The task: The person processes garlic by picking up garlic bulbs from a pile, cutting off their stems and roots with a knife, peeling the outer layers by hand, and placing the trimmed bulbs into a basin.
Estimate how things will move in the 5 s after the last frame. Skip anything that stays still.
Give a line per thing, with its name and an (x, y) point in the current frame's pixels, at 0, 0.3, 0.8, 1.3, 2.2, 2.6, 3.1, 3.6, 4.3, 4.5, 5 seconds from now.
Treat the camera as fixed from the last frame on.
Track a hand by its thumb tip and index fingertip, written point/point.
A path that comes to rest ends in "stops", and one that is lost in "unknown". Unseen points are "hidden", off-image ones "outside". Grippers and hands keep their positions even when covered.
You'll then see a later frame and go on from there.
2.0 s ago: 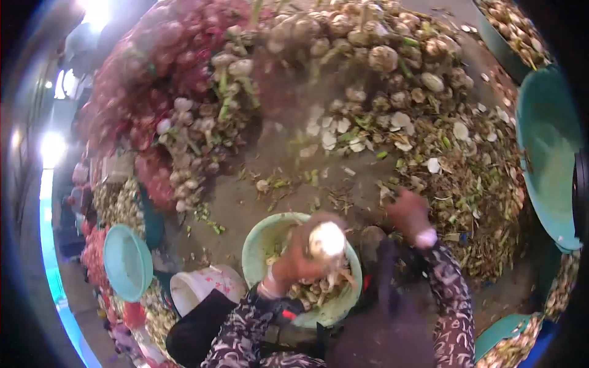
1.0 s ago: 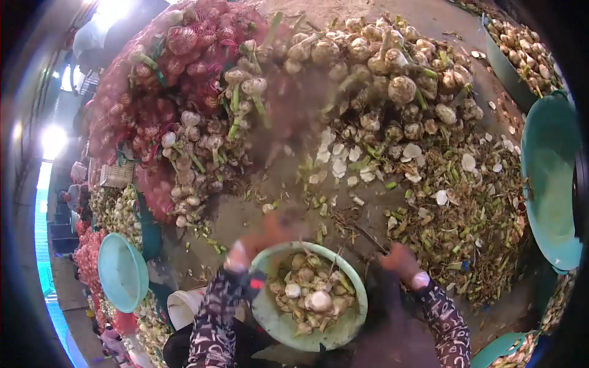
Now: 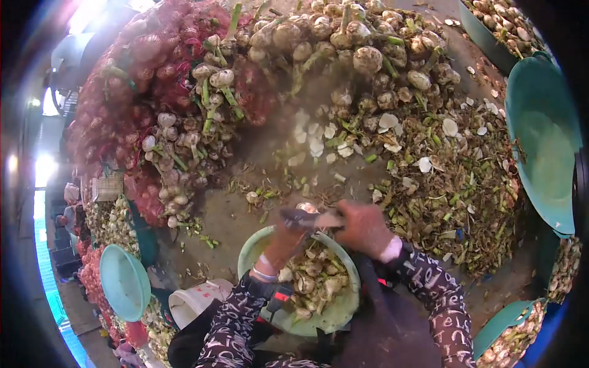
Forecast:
knife: (313, 219) (369, 197) (338, 226) (353, 219) (293, 223) (378, 200) (362, 189) (348, 212) (299, 215) (291, 229) (376, 206)
small garlic bulb: (306, 212) (303, 221) (290, 228) hidden hidden hidden hidden hidden hidden hidden hidden
garlic bulb with pale stem: hidden hidden hidden hidden (294, 211) (309, 246) (294, 225) hidden hidden hidden hidden
white garlic bulb: hidden hidden hidden hidden hidden hidden hidden hidden (273, 206) (286, 215) (301, 232)
left hand: (311, 223)/(312, 208) (320, 228)/(313, 211) (277, 225)/(290, 222) (233, 158)/(222, 146) (299, 229)/(295, 204) (325, 253)/(310, 231) (284, 218)/(293, 220) (217, 169)/(196, 159) (268, 214)/(277, 195) (296, 235)/(293, 219) (312, 236)/(302, 217)
right hand: (337, 227)/(342, 211) (379, 214)/(386, 208) (345, 233)/(352, 226) (362, 232)/(371, 229) (321, 235)/(328, 219) (374, 205)/(382, 202) (347, 207)/(349, 196) (352, 229)/(364, 221) (319, 226)/(324, 213) (317, 237)/(320, 222) (378, 208)/(387, 203)

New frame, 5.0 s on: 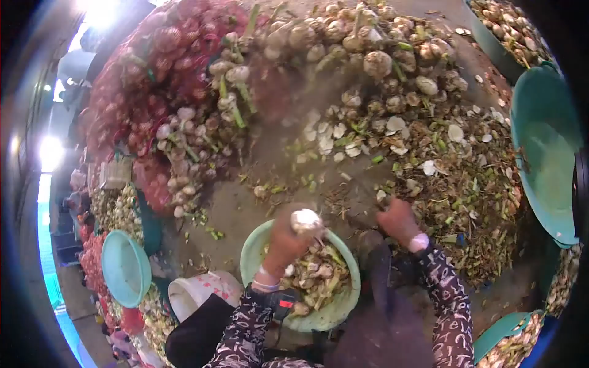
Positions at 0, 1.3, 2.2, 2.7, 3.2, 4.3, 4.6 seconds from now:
knife: (379, 204) (360, 213) (363, 194) (356, 180) (351, 212) (304, 216) (307, 225)
garlic bulb with pale stem: hidden hidden (310, 233) (294, 216) (318, 283) stops
garlic bulb with thick green stalk: (227, 103) (227, 103) (227, 103) (227, 103) (227, 103) (294, 199) (303, 210)
left hand: (316, 228)/(307, 209) (250, 164)/(247, 154) (318, 231)/(317, 215) (284, 212)/(290, 211) (265, 175)/(250, 168) (309, 222)/(297, 188) (315, 230)/(303, 205)
right hand: (381, 206)/(390, 203) (367, 230)/(376, 229) (360, 209)/(370, 204) (356, 205)/(362, 198) (359, 231)/(370, 225) (330, 229)/(339, 216) (332, 236)/(338, 220)

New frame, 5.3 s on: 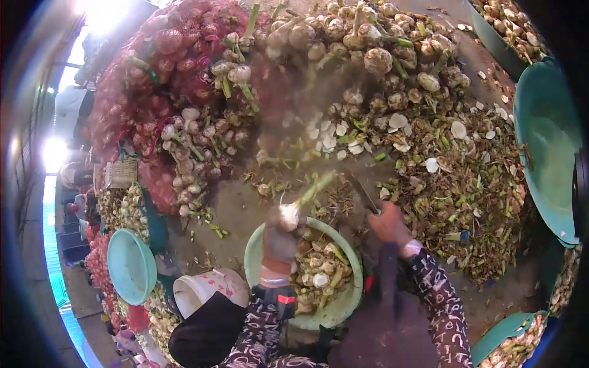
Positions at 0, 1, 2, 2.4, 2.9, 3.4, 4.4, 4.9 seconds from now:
knife: (363, 193) (358, 201) (368, 192) (352, 214) (362, 213) (342, 198) (368, 197) (349, 217)
garlic bulb with thick green stalk: (289, 216) (343, 290) stops
garlic bulb with long green stalk: (262, 156) (282, 154) (278, 199) (290, 207) (322, 256) hidden hidden hidden
large garlic bulb with green stalk: hidden hidden hidden hidden hidden (299, 187) (288, 207) (291, 231)
left hand: (269, 213)/(290, 205) (289, 155)/(282, 146) (292, 202)/(282, 188) (284, 203)/(297, 199) (273, 152)/(262, 132) (301, 195)/(300, 172) (267, 212)/(290, 200) (268, 229)/(292, 209)
right hand: (363, 210)/(368, 204) (362, 216)/(371, 213) (373, 212)/(380, 204) (347, 219)/(356, 209) (368, 229)/(379, 228) (347, 208)/(354, 197) (368, 213)/(373, 209) (348, 223)/(360, 219)

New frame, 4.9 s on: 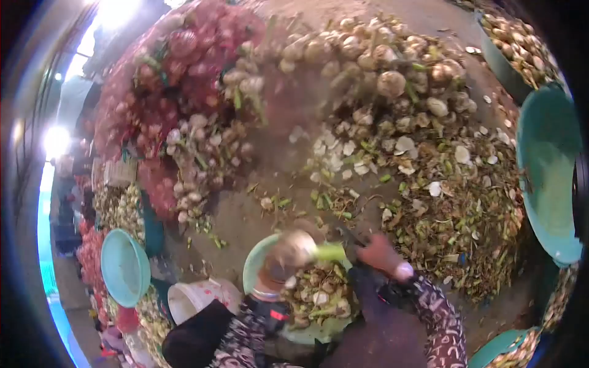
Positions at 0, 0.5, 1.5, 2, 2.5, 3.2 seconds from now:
knife: (353, 237) (365, 229) (321, 239) (364, 218) (337, 224) (290, 251)
large garlic bulb with green stalk: (296, 248) (304, 267) (304, 267) (304, 267) hidden hidden
garlic bulb with green stem: hidden hidden (308, 229) (297, 229) (289, 228) (292, 237)
left hand: (277, 248)/(300, 228) (250, 158)/(243, 146) (322, 246)/(316, 230) (312, 236)/(302, 217) (277, 228)/(286, 217) (299, 259)/(297, 239)
right hand: (353, 244)/(364, 239) (369, 244)/(378, 242) (341, 246)/(346, 233) (370, 240)/(372, 230) (342, 238)/(350, 227) (319, 261)/(324, 244)

